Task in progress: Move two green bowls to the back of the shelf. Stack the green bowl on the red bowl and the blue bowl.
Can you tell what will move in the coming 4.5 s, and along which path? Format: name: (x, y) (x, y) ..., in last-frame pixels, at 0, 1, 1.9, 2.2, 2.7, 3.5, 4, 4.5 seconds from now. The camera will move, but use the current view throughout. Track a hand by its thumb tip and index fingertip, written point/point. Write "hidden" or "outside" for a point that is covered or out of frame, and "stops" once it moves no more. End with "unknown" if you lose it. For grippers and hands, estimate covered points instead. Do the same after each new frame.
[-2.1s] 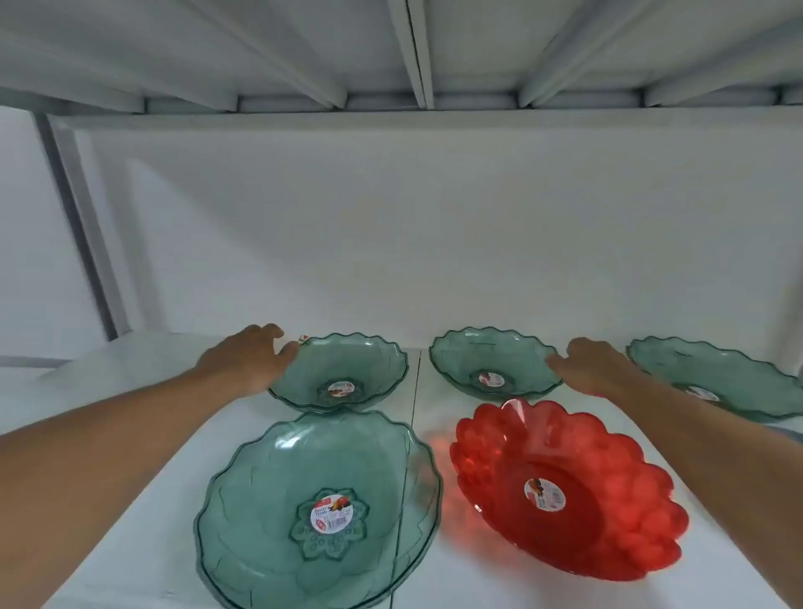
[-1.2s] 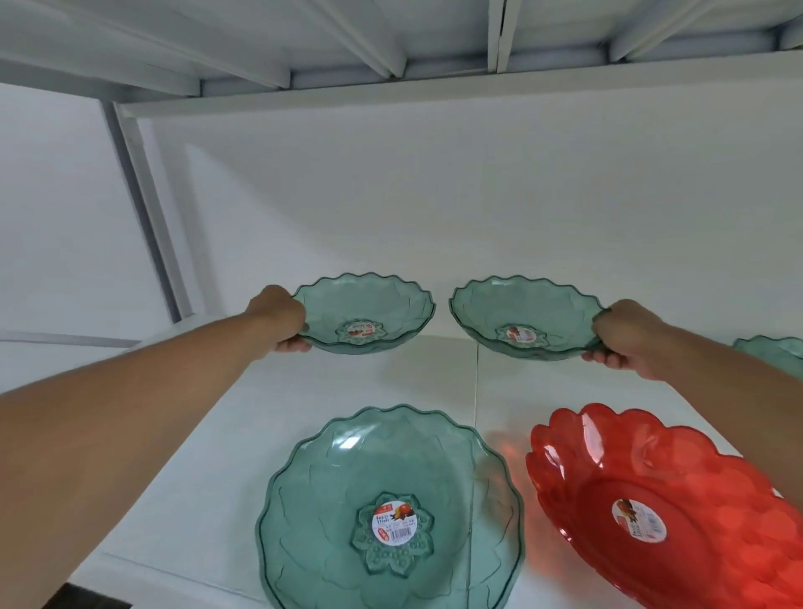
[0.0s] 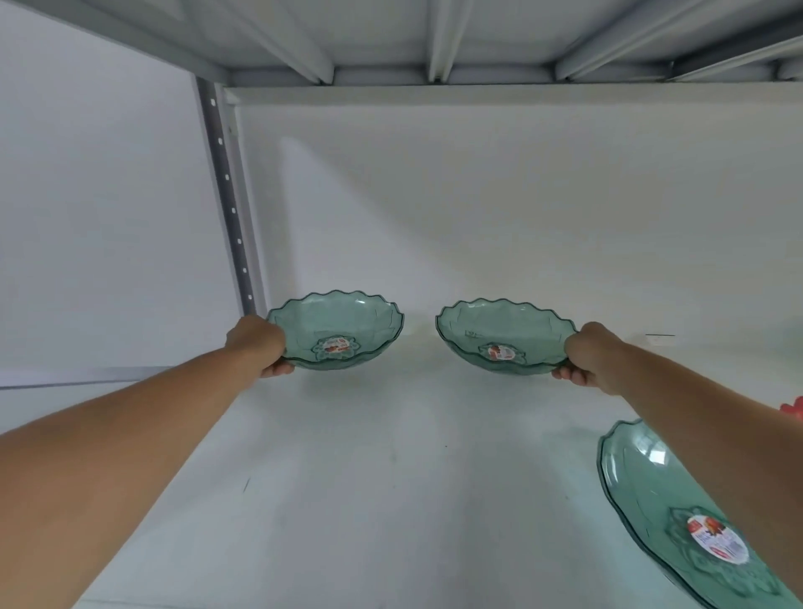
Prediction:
green scalloped translucent bowl: (335, 330) (351, 338) stops
green scalloped translucent bowl: (696, 527) (696, 527) (696, 527) (696, 527) (735, 439) outside outside outside
left hand: (274, 339)/(281, 342) (400, 292)/(385, 273) (661, 423)/(590, 384) (658, 468)/(573, 432) (639, 460)/(667, 465) outside outside outside
right hand: (581, 354)/(561, 366) (544, 325)/(552, 308) outside outside outside outside outside outside

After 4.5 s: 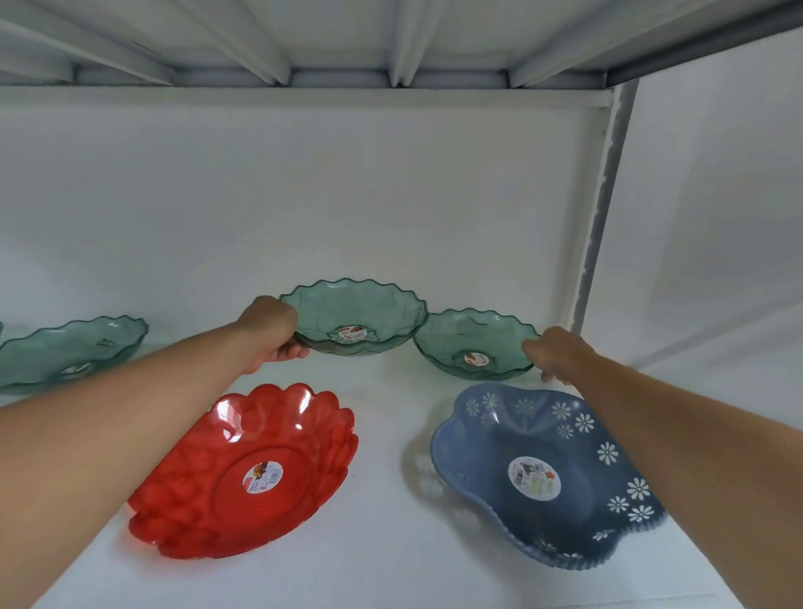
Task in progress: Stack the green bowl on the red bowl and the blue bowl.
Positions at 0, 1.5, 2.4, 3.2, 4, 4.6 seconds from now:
green scalloped translucent bowl: (353, 316) outside outside outside outside outside
green scalloped translucent bowl: (477, 344) (135, 346) (33, 343) (61, 324) (62, 346) (62, 346)
left hand: (288, 322)/(305, 334) outside outside outside outside outside
right hand: (532, 349)/(541, 363) (187, 360)/(172, 368) (81, 361)/(59, 366) (109, 340)/(92, 341) (79, 322)/(129, 312) outside/(13, 340)

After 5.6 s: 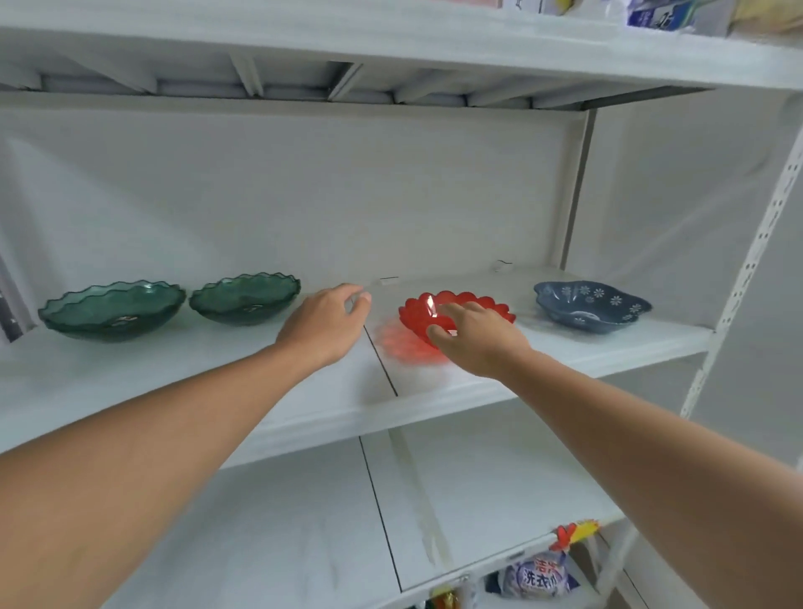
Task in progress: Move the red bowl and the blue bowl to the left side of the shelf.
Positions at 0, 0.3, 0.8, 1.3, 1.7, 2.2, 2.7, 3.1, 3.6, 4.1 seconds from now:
red scalloped translucent bowl: (449, 316) (449, 316) (449, 316) (456, 302) (476, 291) (409, 301) (289, 328) (193, 347) (99, 352) (69, 380)
blue bowl with white flowers: (591, 306) (591, 306) (591, 306) (591, 306) (582, 307) (529, 293) (436, 300) (358, 319) (296, 326) (248, 355)
left hand: (364, 293)/(361, 289) (421, 299)/(420, 301) (426, 302)/(399, 305) (430, 305)/(431, 312) (453, 294)/(454, 298) (387, 316)/(380, 321) (229, 351)/(231, 345) (106, 373)/(113, 369) outside/(14, 375) outside
right hand: (434, 326)/(438, 307) (494, 324)/(498, 319) (575, 306)/(568, 296) (625, 286)/(621, 286) (642, 308)/(640, 322) (582, 301)/(565, 304) (501, 307)/(481, 309) (429, 325)/(410, 326) (366, 326)/(350, 330) (317, 366)/(301, 367)

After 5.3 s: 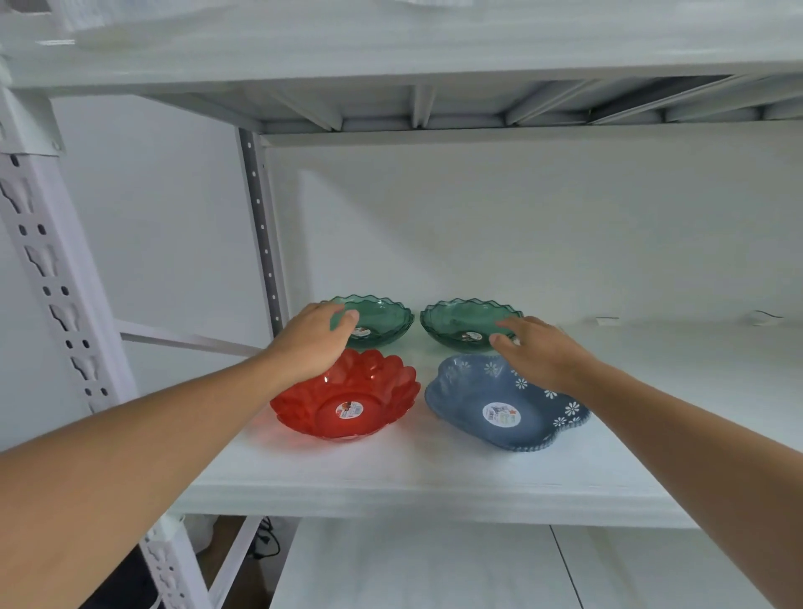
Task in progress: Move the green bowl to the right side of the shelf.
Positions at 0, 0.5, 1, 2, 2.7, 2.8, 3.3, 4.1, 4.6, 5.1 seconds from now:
green scalloped translucent bowl: (369, 325) (369, 325) (369, 325) (370, 318) (483, 309) (502, 312) (566, 311) (692, 324) (700, 316) (690, 332)
green scalloped translucent bowl: (469, 328) (469, 328) (469, 328) (478, 327) (599, 328) (630, 332) (707, 338) outside outside outside
green scalloped translucent bowl: (369, 318) (369, 318) (369, 318) (370, 311) (483, 301) (502, 304) (566, 302) (691, 316) (700, 307) (689, 325)
green scalloped translucent bowl: (469, 320) (469, 320) (469, 320) (478, 320) (599, 321) (630, 324) (706, 329) outside outside outside
left hand: (353, 310)/(346, 306) (338, 301)/(331, 312) (340, 300)/(335, 297) (339, 323)/(341, 325) (444, 314)/(453, 312) (466, 319)/(474, 316) (523, 315)/(533, 313) (646, 332)/(660, 332) (671, 319)/(654, 320) (658, 334)/(637, 330)
right hand: (496, 334)/(496, 322) (506, 327)/(507, 322) (500, 315)/(507, 310) (529, 329)/(523, 333) (677, 327)/(654, 336) (707, 331)/(689, 335) (802, 342)/(768, 350) outside outside outside

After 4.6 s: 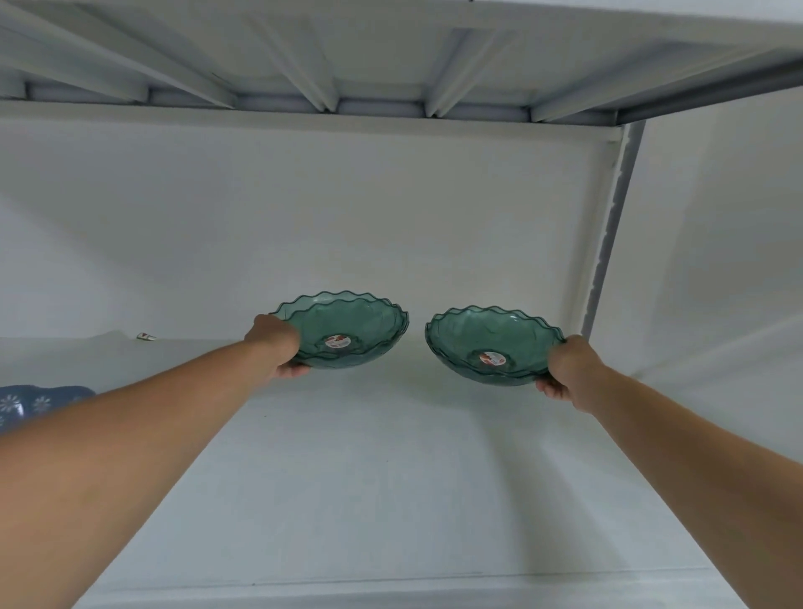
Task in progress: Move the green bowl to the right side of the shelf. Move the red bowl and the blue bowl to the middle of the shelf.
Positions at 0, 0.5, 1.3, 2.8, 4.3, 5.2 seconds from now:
green scalloped translucent bowl: (339, 335) (360, 351) stops
green scalloped translucent bowl: (339, 325) (361, 343) stops
red scalloped translucent bowl: outside outside outside outside (61, 376) (288, 396)
blue bowl with white flowers: (35, 403) (35, 403) (35, 403) (35, 403) (195, 433) (474, 459)
left hand: (292, 340)/(293, 339) (312, 354)/(307, 348) (314, 302)/(286, 284) outside outside (200, 397)/(222, 396)
right hand: (565, 357)/(552, 360) (551, 372)/(541, 371) (485, 318)/(494, 295) outside/(70, 390) (269, 482)/(268, 471) (591, 513)/(580, 503)

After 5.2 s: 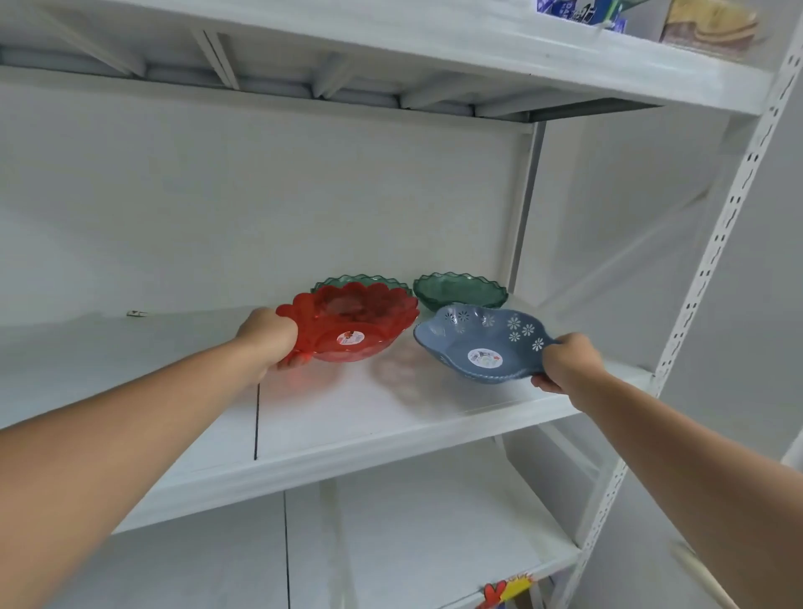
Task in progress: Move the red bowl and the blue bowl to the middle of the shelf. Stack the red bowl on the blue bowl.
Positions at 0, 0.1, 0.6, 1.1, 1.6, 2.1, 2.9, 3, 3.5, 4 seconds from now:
red scalloped translucent bowl: (348, 324) (360, 333) (395, 349) (395, 361) (395, 361) (395, 361) (391, 362) (390, 361) (449, 310) (543, 322)
blue bowl with white flowers: (484, 343) (496, 341) (529, 344) (527, 348) (554, 345) stops
left hand: (282, 331)/(293, 332) (294, 342)/(305, 342) (328, 374)/(339, 373) (338, 363)/(331, 374) (345, 297)/(307, 288) (334, 351)/(300, 347) (367, 411)/(352, 361) (374, 399)/(356, 359) (433, 340)/(409, 304) (525, 351)/(506, 317)
right hand: (554, 356)/(545, 357) (564, 353)/(554, 354) (577, 351)/(565, 353) (573, 334)/(563, 349) (529, 305)/(527, 286) (468, 366)/(458, 324) (442, 395)/(441, 341) (440, 394)/(443, 350) (496, 344)/(489, 304) (586, 351)/(586, 308)

